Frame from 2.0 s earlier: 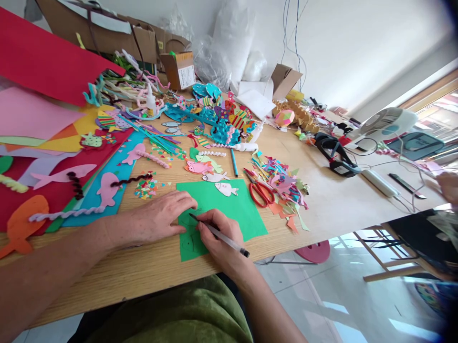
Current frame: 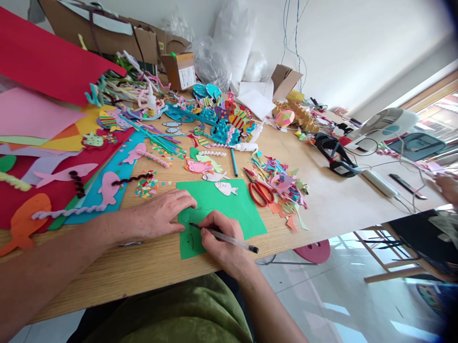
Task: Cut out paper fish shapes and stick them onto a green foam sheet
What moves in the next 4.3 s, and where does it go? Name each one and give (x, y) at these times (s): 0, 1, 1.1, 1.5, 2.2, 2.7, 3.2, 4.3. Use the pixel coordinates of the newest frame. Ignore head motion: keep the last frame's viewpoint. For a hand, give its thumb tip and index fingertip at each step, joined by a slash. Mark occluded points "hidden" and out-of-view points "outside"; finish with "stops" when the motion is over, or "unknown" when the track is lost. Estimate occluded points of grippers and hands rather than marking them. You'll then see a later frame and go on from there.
right hand: (206, 231)/(199, 233) (202, 223)/(194, 222) (203, 225)/(195, 224) (206, 231)/(200, 234) (197, 228)/(189, 228) (202, 227)/(195, 228) stops

